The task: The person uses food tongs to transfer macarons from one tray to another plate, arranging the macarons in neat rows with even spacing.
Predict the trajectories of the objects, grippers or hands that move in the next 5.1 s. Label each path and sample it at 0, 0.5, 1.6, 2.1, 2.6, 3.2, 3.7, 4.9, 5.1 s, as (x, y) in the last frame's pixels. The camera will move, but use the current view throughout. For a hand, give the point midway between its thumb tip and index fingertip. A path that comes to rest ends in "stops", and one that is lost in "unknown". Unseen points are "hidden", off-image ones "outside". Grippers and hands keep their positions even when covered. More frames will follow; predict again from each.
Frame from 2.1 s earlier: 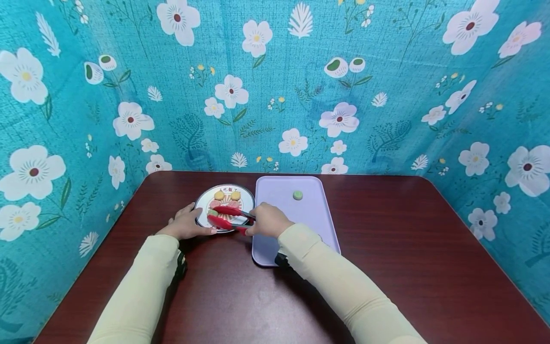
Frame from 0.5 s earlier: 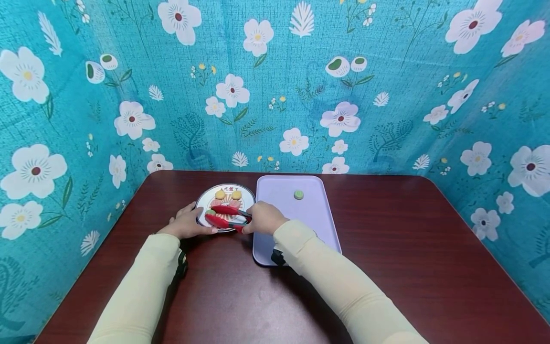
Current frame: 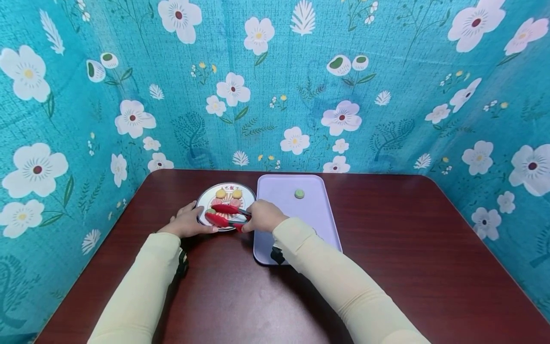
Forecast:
red-tipped metal tongs: (231, 218) (232, 217) (235, 217) (240, 216) (251, 213) (262, 209) (273, 208) (293, 211) (297, 210)
right hand: (250, 228) (250, 228) (253, 228) (260, 227) (271, 223) (283, 217) (293, 219) (313, 223) (317, 221)

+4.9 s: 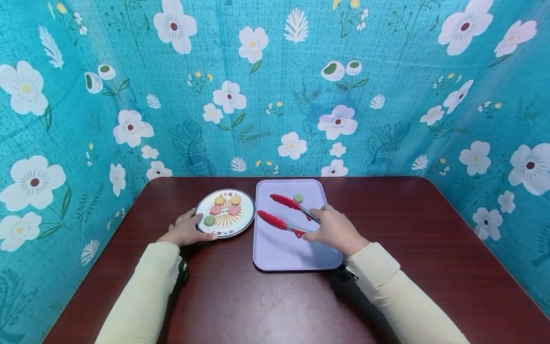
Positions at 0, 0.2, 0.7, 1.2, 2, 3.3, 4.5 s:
red-tipped metal tongs: (291, 216) (294, 215) (301, 214) (306, 213) (313, 209) (319, 207) (319, 207)
right hand: (311, 227) (315, 225) (322, 224) (326, 222) (333, 218) stops

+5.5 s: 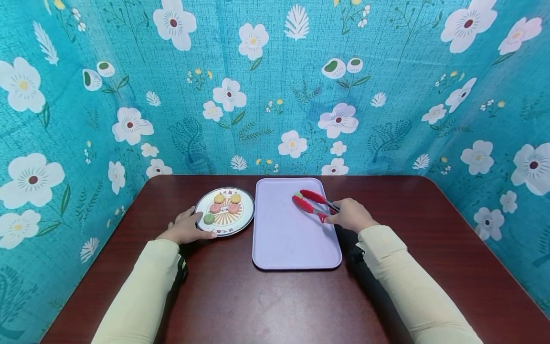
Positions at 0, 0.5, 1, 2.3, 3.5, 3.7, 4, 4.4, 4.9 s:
red-tipped metal tongs: (318, 206) (318, 207) (318, 207) (314, 209) (307, 212) (306, 212) (302, 212) (298, 214) (292, 213)
green macaron: (298, 195) (298, 195) (298, 196) (293, 197) (286, 200) (283, 200) (280, 201) (275, 201) (269, 202)
right hand: (335, 213) (334, 213) (334, 214) (333, 218) (326, 222) (325, 222) (321, 222) (317, 223) (310, 223)

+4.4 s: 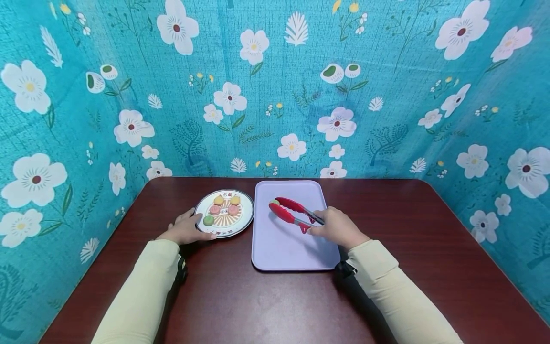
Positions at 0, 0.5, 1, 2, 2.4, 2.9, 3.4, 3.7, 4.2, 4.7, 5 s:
red-tipped metal tongs: (297, 215) (291, 215) (287, 215) (280, 215) (275, 216) (271, 217) (268, 218) (265, 218) (261, 219) (258, 222) (255, 223)
green macaron: (274, 203) (268, 203) (264, 203) (256, 204) (251, 206) (248, 207) (244, 209) (240, 210) (238, 212) (235, 216) (232, 216)
right hand: (315, 224) (309, 225) (304, 224) (295, 225) (292, 225) (288, 226) (283, 227) (281, 228) (278, 229) (275, 235) (273, 235)

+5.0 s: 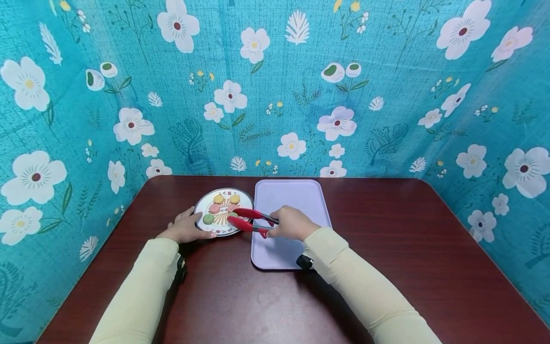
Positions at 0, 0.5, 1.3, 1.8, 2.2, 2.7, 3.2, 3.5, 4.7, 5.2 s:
red-tipped metal tongs: (255, 222) (251, 222) (249, 223) (249, 222) (249, 223) (248, 222) (248, 222) (251, 222) (268, 216) (278, 212)
right hand: (272, 234) (269, 233) (270, 234) (269, 234) (269, 234) (268, 234) (268, 234) (270, 235) (284, 224) (295, 222)

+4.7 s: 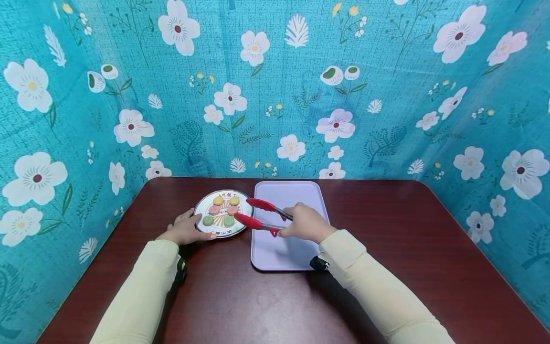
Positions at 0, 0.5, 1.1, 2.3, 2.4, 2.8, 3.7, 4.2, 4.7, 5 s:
red-tipped metal tongs: (268, 217) (278, 214) (289, 208) (311, 205) (313, 206) (323, 208) (340, 207) (346, 207) (352, 207) (356, 208)
right hand: (284, 225) (295, 223) (307, 219) (328, 218) (331, 219) (339, 221) (354, 221) (358, 222) (363, 224) (366, 224)

